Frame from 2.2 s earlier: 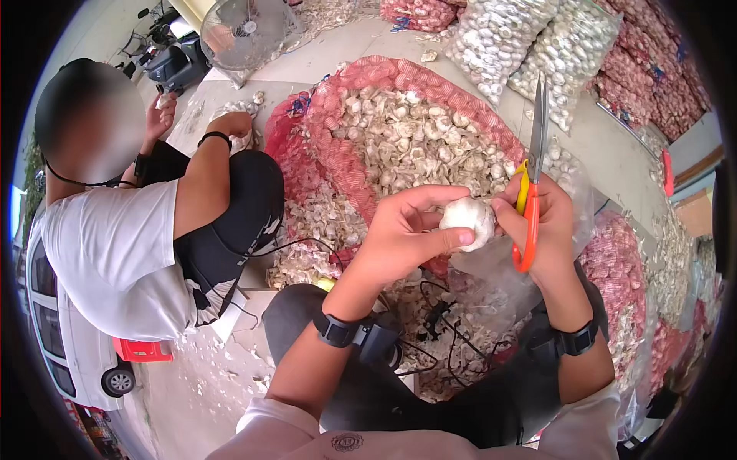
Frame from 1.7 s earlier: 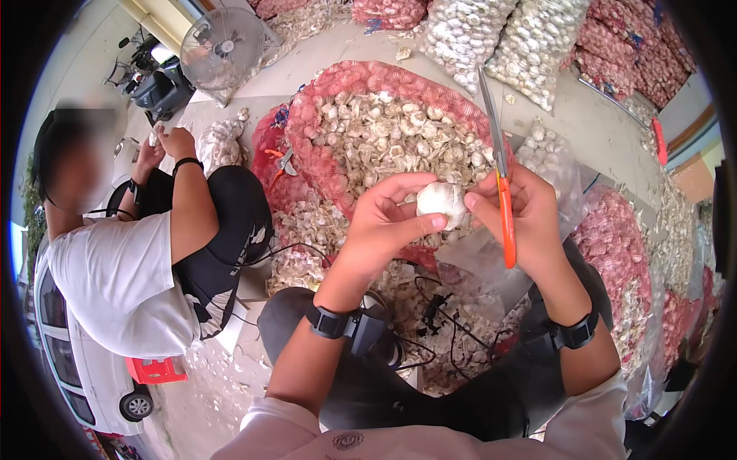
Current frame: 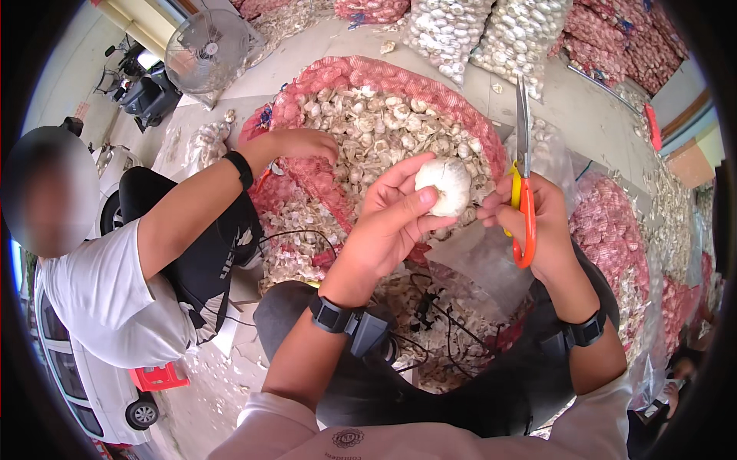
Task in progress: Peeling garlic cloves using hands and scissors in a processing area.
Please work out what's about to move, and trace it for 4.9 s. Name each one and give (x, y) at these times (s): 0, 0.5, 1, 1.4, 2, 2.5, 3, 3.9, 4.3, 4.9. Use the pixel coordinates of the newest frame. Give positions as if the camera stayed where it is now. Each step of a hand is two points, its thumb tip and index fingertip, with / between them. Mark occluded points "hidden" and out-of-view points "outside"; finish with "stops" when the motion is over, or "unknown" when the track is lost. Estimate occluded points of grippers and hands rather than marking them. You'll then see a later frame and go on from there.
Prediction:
orange and yellow scissors: (523, 187) (543, 163) (492, 171) (414, 187) (468, 158) (475, 233) (479, 243) (417, 152) (442, 132) (443, 131)
large white garlic bulb: (443, 186) (458, 193) hidden hidden hidden hidden hidden hidden hidden hidden
small garlic bulb: hidden hidden hidden hidden hidden hidden hidden (345, 149) (368, 132) (388, 147)
left hand: (433, 197)/(438, 160) (473, 201)/(480, 167) (467, 256)/(464, 247) (441, 271)/(452, 251) (370, 216)/(362, 217) (397, 196)/(390, 182) (400, 196)/(384, 189) (356, 149)/(351, 146) (373, 134)/(376, 132) (375, 136)/(385, 134)
right hand: (498, 207)/(497, 190) (511, 175)/(510, 174) (460, 186)/(457, 195) (380, 207)/(384, 210) (475, 171)/(490, 161) (495, 252)/(505, 244) (498, 263)/(506, 250) (410, 172)/(424, 174) (418, 150)/(428, 151) (412, 151)/(424, 150)

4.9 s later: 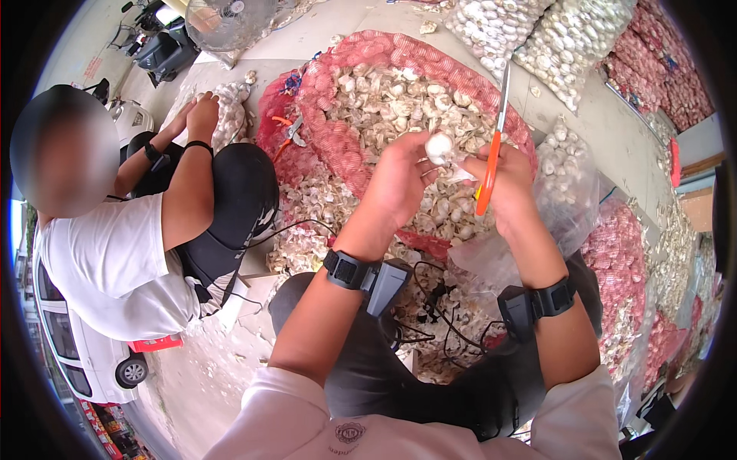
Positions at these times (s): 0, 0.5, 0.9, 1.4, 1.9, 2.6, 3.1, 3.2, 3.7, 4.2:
orange and yellow scissors: (496, 140) (504, 148) (509, 160) (516, 214) (503, 193) (524, 202) (538, 217) (540, 218) (543, 212) (509, 192)
small garlic bulb: (439, 147) hidden hidden hidden hidden hidden hidden hidden (382, 445) hidden
black cable: (451, 328) (451, 328) (451, 328) (451, 328) (451, 328) (482, 314) (515, 361) (509, 374) (454, 423) hidden
left hand: (428, 133)/(436, 132) (437, 130)/(444, 130) (412, 225)/(410, 218) (414, 302)/(413, 295) (403, 291)/(396, 282) (472, 282)/(469, 271) (485, 366)/(475, 361) (474, 383)/(457, 383) (385, 413)/(386, 426) unknown
right hand: (462, 155)/(472, 155) (473, 152)/(473, 154) (486, 164)/(494, 165) (509, 174)/(525, 183) (509, 184)/(523, 186) (522, 180)/(537, 178) (539, 196)/(549, 193) (537, 195)/(547, 190) (542, 188)/(552, 186) (506, 202)/(517, 198)

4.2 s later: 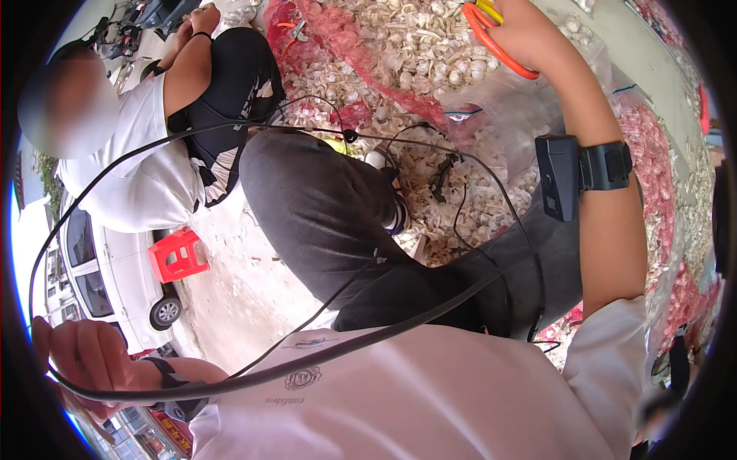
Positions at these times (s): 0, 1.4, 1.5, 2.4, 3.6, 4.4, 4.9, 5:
orange and yellow scissors: (484, 21) (502, 59) (503, 62) (468, 18) (472, 19) (477, 27) (477, 36) (472, 32)
small garlic bulb: hidden hidden hidden (444, 213) (146, 283) (150, 331) (259, 282) (242, 260)
black cable: hidden (475, 140) (475, 140) (457, 189) (132, 299) (143, 329) (305, 263) (305, 263)
right hand: (480, 27)/(497, 30) (494, 46)/(509, 59) (437, 36)/(459, 51) (471, 21)/(486, 32) (489, 37)/(498, 32) (485, 44)/(500, 41) stops

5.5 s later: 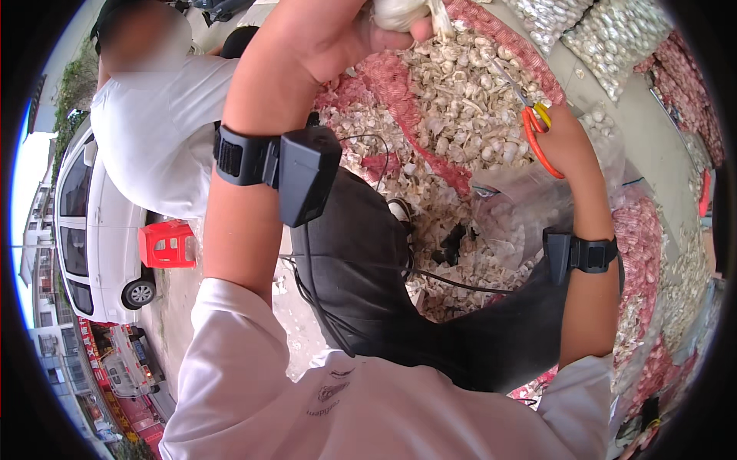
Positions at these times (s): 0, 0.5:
small garlic bulb: (401, 11) (476, 102)
left hand: outside (486, 85)/(490, 90)
right hand: (528, 126)/(548, 127) (518, 124)/(534, 133)

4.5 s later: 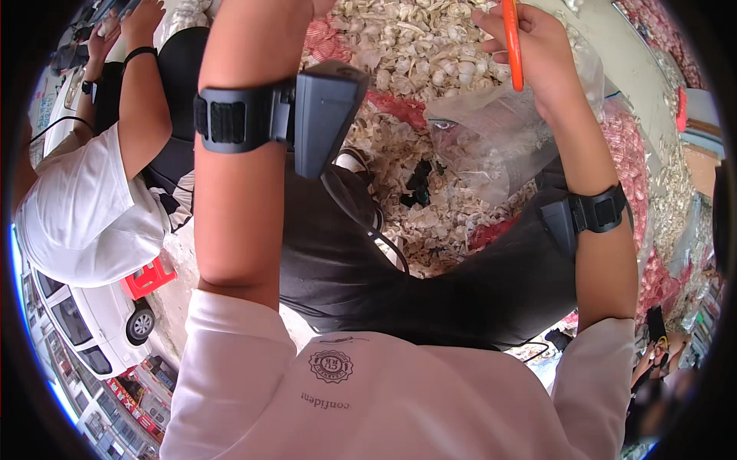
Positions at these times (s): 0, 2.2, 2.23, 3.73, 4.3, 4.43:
orange and yellow scissors: (511, 29) outside outside outside outside outside
left hand: outside (418, 4)/outside (412, 7)/outside (451, 9)/outside (430, 13)/outside (446, 23)/(435, 3)
right hand: (481, 15)/(490, 23) outside outside/(482, 1) (486, 2)/(493, 5) outside/(487, 4) (466, 8)/(479, 9)

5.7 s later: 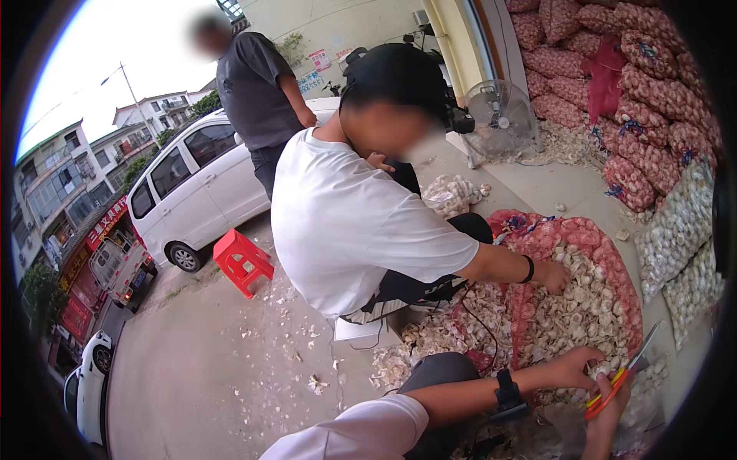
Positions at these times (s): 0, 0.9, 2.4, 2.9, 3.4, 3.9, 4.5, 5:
orange and yellow scissors: (622, 375) (621, 372) (611, 378) (599, 372) (598, 371) (623, 351) (605, 355) (607, 362)
small garlic bulb: (599, 369) (598, 367) (609, 328) (597, 324) (596, 330) (592, 352) (590, 351) (591, 363)
left hand: (591, 387)/(602, 366) (586, 384)/(605, 358) (605, 336)/(609, 320) (595, 331)/(598, 321) (595, 340)/(598, 322) (592, 362)/(598, 344) (581, 351)/(587, 341) (588, 349)/(589, 351)
right hand: (604, 374)/(610, 373) (605, 376)/(609, 372) (600, 379)/(597, 375) (569, 386)/(591, 375) (580, 376)/(587, 385) (605, 349)/(605, 356) (580, 359)/(597, 347) (584, 373)/(599, 358)

